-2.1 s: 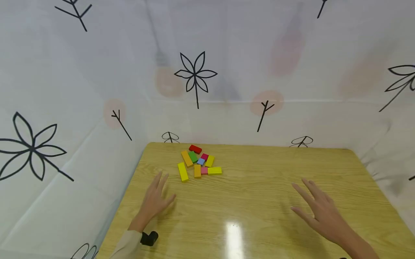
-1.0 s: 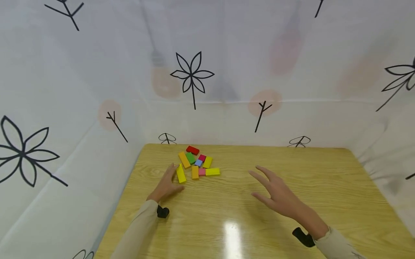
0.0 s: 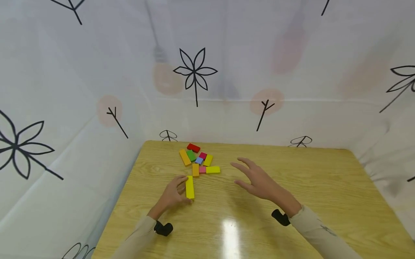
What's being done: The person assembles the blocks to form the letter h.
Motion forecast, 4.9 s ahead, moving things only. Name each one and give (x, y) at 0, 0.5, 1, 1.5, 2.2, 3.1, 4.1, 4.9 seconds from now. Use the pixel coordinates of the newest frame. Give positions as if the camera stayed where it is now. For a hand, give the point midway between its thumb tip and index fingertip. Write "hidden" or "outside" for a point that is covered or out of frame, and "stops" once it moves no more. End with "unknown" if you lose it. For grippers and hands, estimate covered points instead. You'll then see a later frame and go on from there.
long yellow block: (190, 187) (197, 201) (202, 208) (199, 213) (180, 215) (163, 217) (161, 223) (161, 224)
left hand: (196, 190) (203, 203) (208, 210) (206, 215) (186, 218) (169, 221) (165, 228) (166, 227)
right hand: (239, 174) (230, 170) (225, 167) (219, 164) (205, 160) (192, 159) (189, 164) (189, 167)

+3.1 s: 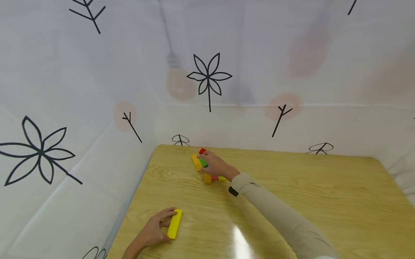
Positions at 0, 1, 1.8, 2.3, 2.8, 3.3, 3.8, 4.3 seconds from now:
long orange block: (196, 163) (196, 163) (197, 169) (198, 173) (196, 173) (192, 178) (188, 185) (184, 193)
right hand: (204, 164) (201, 169) (202, 172) (203, 175) (199, 173) (194, 180) (190, 187) (187, 197)

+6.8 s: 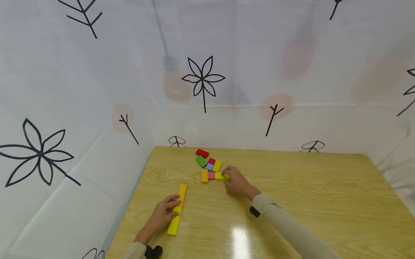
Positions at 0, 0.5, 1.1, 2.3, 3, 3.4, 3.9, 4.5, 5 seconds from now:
medium yellow block: (221, 176) (221, 182) (223, 182) (206, 171) (193, 172) (187, 177) stops
right hand: (229, 180) (227, 183) (229, 184) (212, 173) (198, 174) (193, 180) stops

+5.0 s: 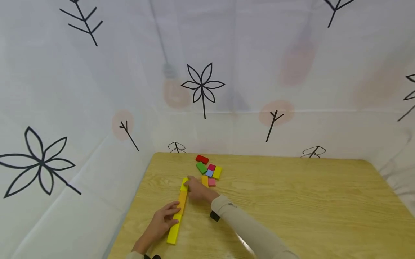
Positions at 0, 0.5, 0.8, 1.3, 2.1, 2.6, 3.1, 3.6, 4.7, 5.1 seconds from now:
short yellow block: (217, 173) (217, 173) (217, 173) (217, 173) (217, 172) (217, 173) (220, 172) (210, 167) (188, 172) (188, 172)
right hand: (193, 189) (201, 178) (209, 172) (220, 169) (222, 173) (223, 175) (225, 174) (215, 169) (193, 173) (193, 174)

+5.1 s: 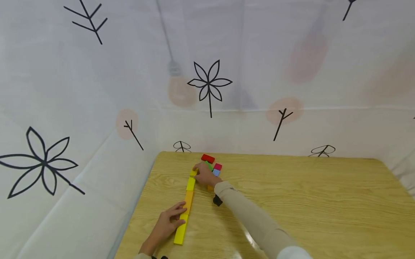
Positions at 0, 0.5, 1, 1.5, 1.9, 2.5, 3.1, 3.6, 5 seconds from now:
short orange block: (210, 189) (210, 189) (210, 189) (210, 189) (210, 189) (210, 189) (210, 189) (211, 183) (218, 203)
right hand: (199, 174) (199, 174) (197, 177) (198, 177) (203, 172) (212, 171) (214, 180) (214, 184) (219, 203)

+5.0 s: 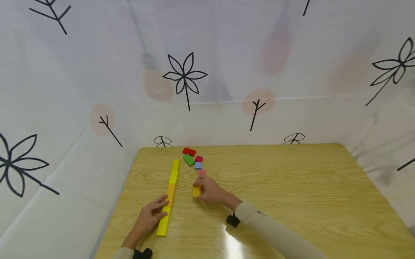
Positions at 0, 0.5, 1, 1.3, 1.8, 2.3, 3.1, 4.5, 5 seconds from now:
short orange block: (196, 191) (198, 202) (195, 216) (193, 221) (191, 227) stops
right hand: (200, 194) (201, 205) (198, 219) (196, 224) (193, 230) (193, 231) (193, 232) (193, 229) (195, 208)

